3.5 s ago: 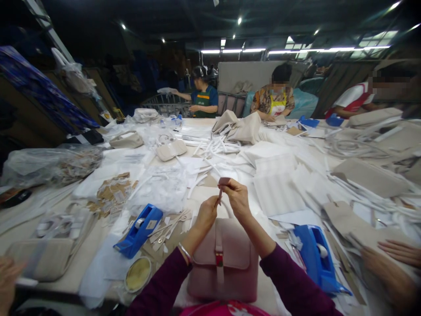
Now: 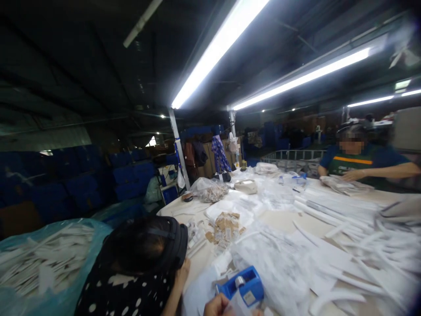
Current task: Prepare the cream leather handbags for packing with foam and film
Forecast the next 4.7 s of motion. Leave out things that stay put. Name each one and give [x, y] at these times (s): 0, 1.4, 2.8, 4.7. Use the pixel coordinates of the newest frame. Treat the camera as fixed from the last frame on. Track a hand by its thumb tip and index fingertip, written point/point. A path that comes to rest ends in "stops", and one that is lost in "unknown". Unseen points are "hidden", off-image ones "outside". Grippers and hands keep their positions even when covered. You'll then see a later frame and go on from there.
small piece of translucent film: [238, 305] outside hidden hidden
left hand: [215, 267]/[211, 270] outside outside outside
right hand: [245, 307]/[245, 301] outside unknown

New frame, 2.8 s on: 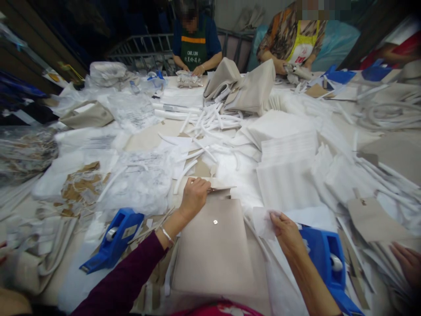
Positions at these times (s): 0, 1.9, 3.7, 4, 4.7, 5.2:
cream leather handbag with flap and gold clasp: [212, 241] [241, 201] stops
stack of white foam sheets: [288, 176] [288, 176] [288, 176] [284, 175] [315, 155] [303, 156]
left hand: [209, 189]/[210, 192] outside [238, 212]/[234, 204] [282, 180]/[269, 172] [296, 156]/[289, 149] [293, 171]/[291, 165]
right hand: [271, 214]/[269, 211] [269, 219]/[267, 215] [316, 203]/[300, 198] unknown

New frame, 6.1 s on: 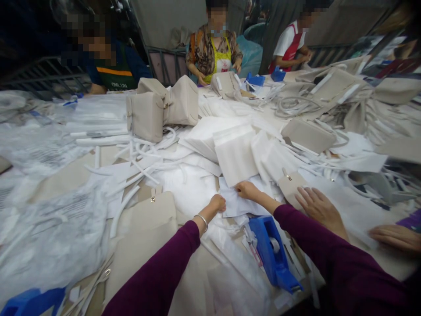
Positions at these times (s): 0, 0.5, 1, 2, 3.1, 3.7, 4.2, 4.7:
thin translucent white wrapping sheet: [240, 202] [241, 200] [241, 198] [210, 246] [108, 295] [139, 269] [146, 261] [148, 263]
right hand: [242, 192]/[239, 193] [243, 190]/[241, 192] [245, 192]/[244, 194] [227, 203]/[226, 201] [143, 246]/[126, 232] [150, 251]/[142, 237] [159, 235]/[156, 225] [161, 240]/[157, 231]

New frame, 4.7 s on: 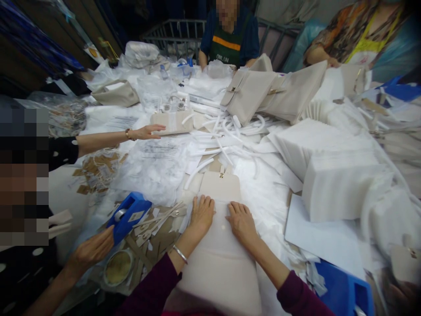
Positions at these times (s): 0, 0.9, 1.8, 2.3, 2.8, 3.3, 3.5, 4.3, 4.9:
thin translucent white wrapping sheet: [221, 230] [220, 232] [221, 236] [222, 234] [226, 229] [227, 238] stops
white foam strip: hidden [225, 156] [225, 156] [225, 156] [224, 151] [213, 194] [219, 206] [207, 167] hidden
left hand: [214, 211]/[213, 204] [212, 215]/[210, 204] [200, 205]/[207, 204] [217, 207]/[216, 207] [216, 207]/[216, 207] [218, 209]/[215, 204] stops
right hand: [229, 216]/[227, 206] [227, 220]/[230, 207] [231, 213]/[224, 207] [230, 212]/[223, 205] [230, 162]/[231, 157] [231, 197]/[228, 197] [231, 205]/[224, 205] [224, 167]/[221, 166] [217, 180]/[220, 179]

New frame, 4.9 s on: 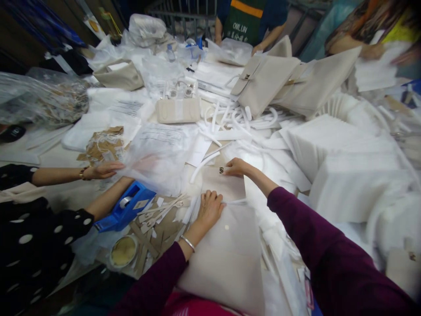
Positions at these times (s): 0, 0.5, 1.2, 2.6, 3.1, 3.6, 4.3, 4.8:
cream leather handbag with flap and gold clasp: [222, 250] [219, 271] [225, 274] [224, 283] [224, 278] [224, 262] [223, 261] [223, 256]
left hand: [225, 204]/[222, 203] [224, 207]/[225, 198] [220, 237]/[212, 209] [219, 244]/[209, 214] [218, 240]/[210, 212] [216, 239]/[209, 212] [209, 230]/[213, 214] [209, 219]/[203, 195]
right hand: [224, 173]/[227, 173] [234, 214]/[227, 208] [232, 242]/[224, 234] [230, 237]/[234, 239] [228, 240]/[233, 242] [223, 236]/[224, 236] [258, 245]/[251, 230] [253, 236]/[255, 227]

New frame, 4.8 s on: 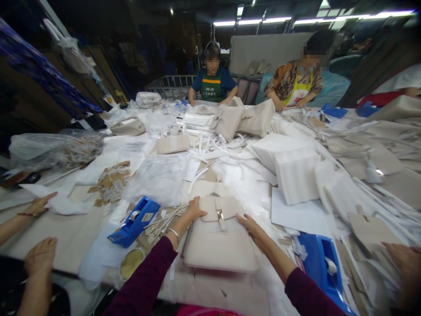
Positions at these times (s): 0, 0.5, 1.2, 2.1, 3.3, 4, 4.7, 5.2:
cream leather handbag with flap and gold clasp: [219, 235] [220, 234] [220, 235] [220, 233] [220, 235] [221, 229] [222, 226] [222, 220]
small piece of translucent film: hidden hidden hidden hidden [225, 206] [217, 193] [215, 194] [215, 187]
left hand: [205, 214]/[199, 197] [213, 195]/[213, 191] [212, 186]/[214, 186] [220, 198]/[221, 197] [216, 190]/[216, 191] [212, 192]/[207, 189] [215, 191]/[215, 191] [192, 142]/[193, 149]
right hand: [238, 214]/[241, 214] [237, 215]/[244, 214] [215, 180]/[215, 181] [294, 265]/[291, 271] [227, 201]/[228, 199] [216, 190]/[216, 188] [218, 191]/[219, 186] [218, 185]/[219, 183]

